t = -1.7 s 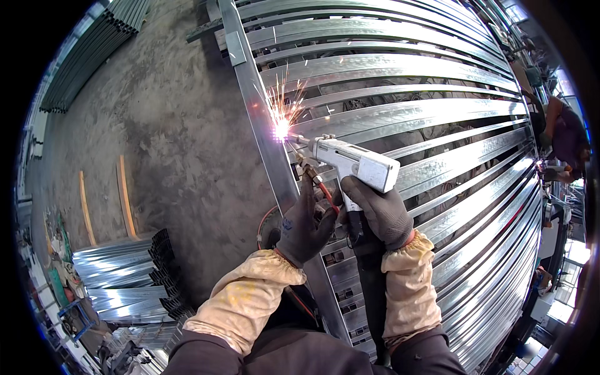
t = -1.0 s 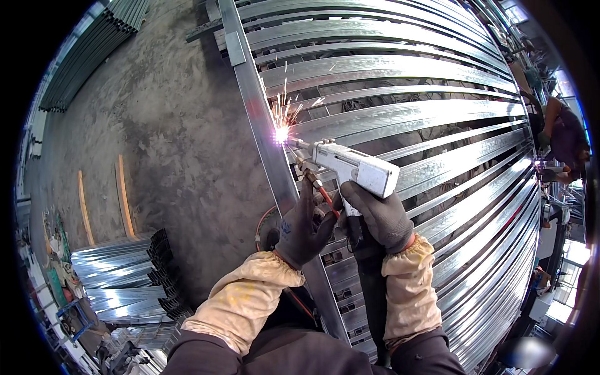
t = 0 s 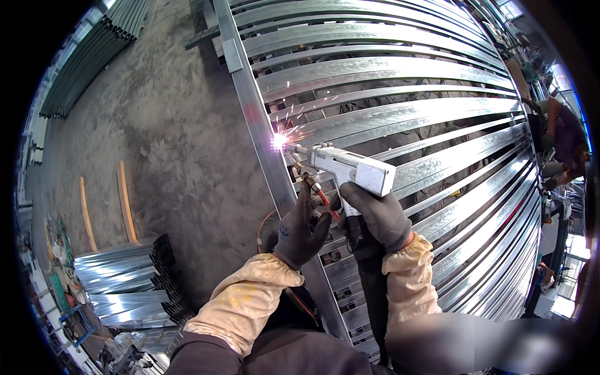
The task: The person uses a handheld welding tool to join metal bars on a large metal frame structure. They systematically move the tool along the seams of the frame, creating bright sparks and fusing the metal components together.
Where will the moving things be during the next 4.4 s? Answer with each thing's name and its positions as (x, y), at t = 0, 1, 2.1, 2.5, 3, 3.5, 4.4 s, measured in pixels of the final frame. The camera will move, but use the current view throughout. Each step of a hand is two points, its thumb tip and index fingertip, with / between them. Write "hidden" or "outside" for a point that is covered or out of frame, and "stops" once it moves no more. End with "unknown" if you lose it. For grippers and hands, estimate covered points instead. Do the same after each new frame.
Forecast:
silver handheld welding gun with hose: (351, 170) (404, 205) (439, 212) (443, 212) (447, 217) stops
left hand: (327, 216)/(304, 178) (295, 188)/(251, 168) (292, 183)/(301, 142) (291, 184)/(299, 140) (293, 186)/(301, 141) (293, 185)/(302, 145) (262, 223)/(251, 198)
right hand: (343, 194)/(337, 187) (417, 225)/(401, 221) (444, 232)/(438, 235) (435, 224)/(441, 219) (324, 177)/(308, 132) (321, 171)/(303, 128) (312, 199)/(300, 149)

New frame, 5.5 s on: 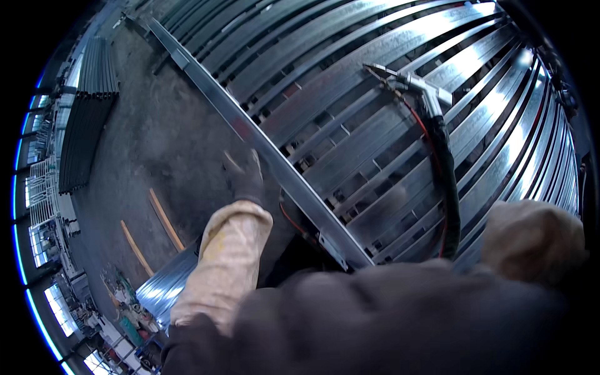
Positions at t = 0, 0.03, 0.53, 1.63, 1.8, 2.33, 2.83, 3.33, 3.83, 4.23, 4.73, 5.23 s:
silver handheld welding gun with hose: (427, 92) (427, 92) (426, 92) hidden hidden hidden outside (322, 82) (308, 85) (302, 84) stops
left hand: (256, 152)/(229, 151) (253, 149)/(228, 150) (244, 138)/(254, 148) (254, 129)/(264, 139) (256, 127)/(264, 137) (253, 129)/(264, 140) (246, 132)/(260, 145) stops
right hand: (305, 373)/(267, 343) (316, 373)/(280, 342) (439, 105)/(451, 97) unknown

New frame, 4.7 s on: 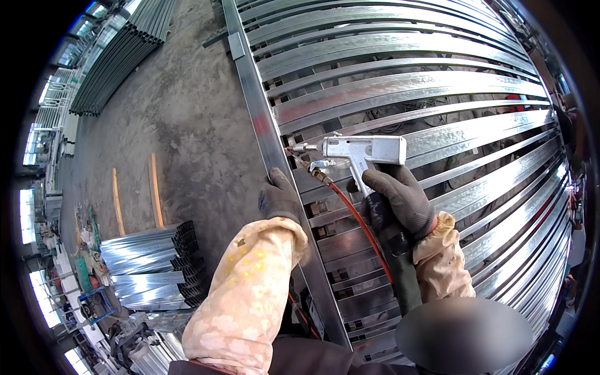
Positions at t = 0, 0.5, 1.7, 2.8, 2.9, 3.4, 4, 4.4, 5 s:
silver handheld welding gun with hose: (360, 151) (358, 150) (359, 157) (372, 179) (370, 178) (366, 182) (367, 185) (368, 189) (369, 193)
right hand: (367, 172)/(359, 168) (363, 173)/(357, 163) (366, 180)/(360, 171) (380, 208)/(372, 192) (377, 205)/(369, 189) (373, 207)/(368, 193) (372, 210)/(367, 198) (373, 215)/(367, 199) (375, 218)/(368, 208)

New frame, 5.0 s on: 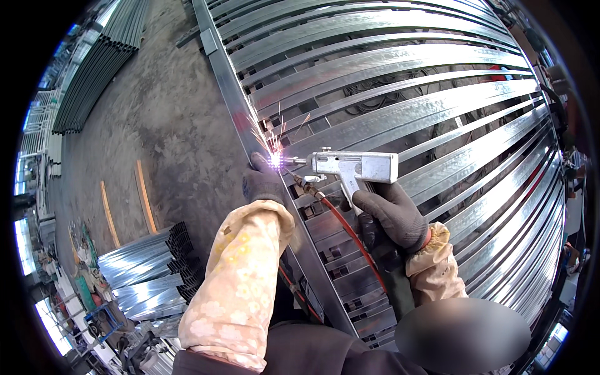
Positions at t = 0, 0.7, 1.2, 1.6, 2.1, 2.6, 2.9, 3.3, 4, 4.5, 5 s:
silver handheld welding gun with hose: (350, 167) (353, 175) (354, 180) (356, 185) (360, 189) (361, 195) (362, 199) (380, 213) (397, 221) (398, 214) (383, 219)
right hand: (358, 190)/(352, 182) (360, 199)/(353, 190) (361, 205)/(353, 196) (362, 211)/(353, 203) (365, 217)/(355, 203) (367, 223)/(357, 209) (366, 228)/(357, 214) (385, 242)/(377, 223) (402, 253)/(393, 233) (404, 240)/(398, 219) (390, 246)/(379, 228)

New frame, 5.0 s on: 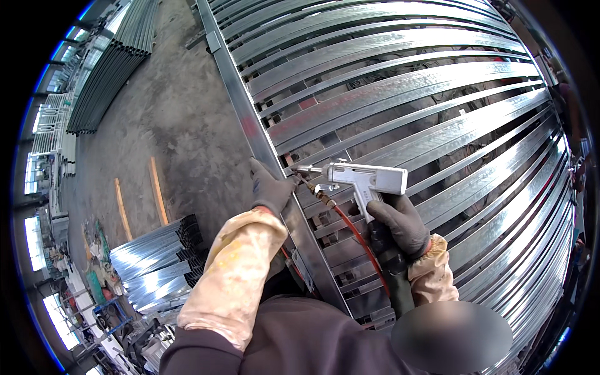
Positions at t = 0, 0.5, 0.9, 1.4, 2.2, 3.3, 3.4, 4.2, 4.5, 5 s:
silver handheld welding gun with hose: (364, 179) (354, 176) (354, 176) (354, 178) (356, 184) (385, 198) (384, 198) (362, 199) stops
left hand: (290, 176)/(256, 161) (263, 173)/(261, 174) (263, 172)/(260, 174) (264, 172)/(260, 174) (263, 171)/(258, 173) (314, 216)/(263, 179) stops
right hand: (370, 203)/(363, 191) (361, 200)/(355, 186) (358, 201)/(352, 189) (358, 204)/(353, 190) (360, 212)/(356, 198) (391, 226)/(386, 208) (390, 226)/(385, 208) (367, 225)/(361, 210) (366, 225)/(360, 211) (365, 227)/(361, 216)

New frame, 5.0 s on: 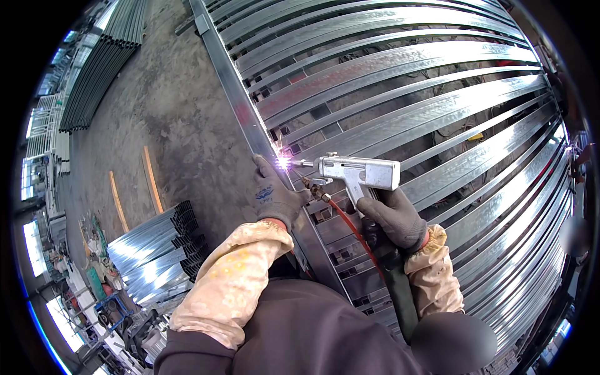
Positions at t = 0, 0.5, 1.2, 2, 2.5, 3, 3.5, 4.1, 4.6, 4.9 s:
silver handheld welding gun with hose: (355, 172) (355, 174) (357, 177) (357, 178) (358, 178) (358, 181) (359, 182) (360, 184) stops
right hand: (359, 199)/(355, 189) (360, 200)/(355, 191) (360, 204)/(356, 193) (361, 210)/(354, 191) (362, 208)/(357, 190) (362, 212)/(357, 190) (362, 214)/(357, 192) (363, 216)/(357, 196) stops

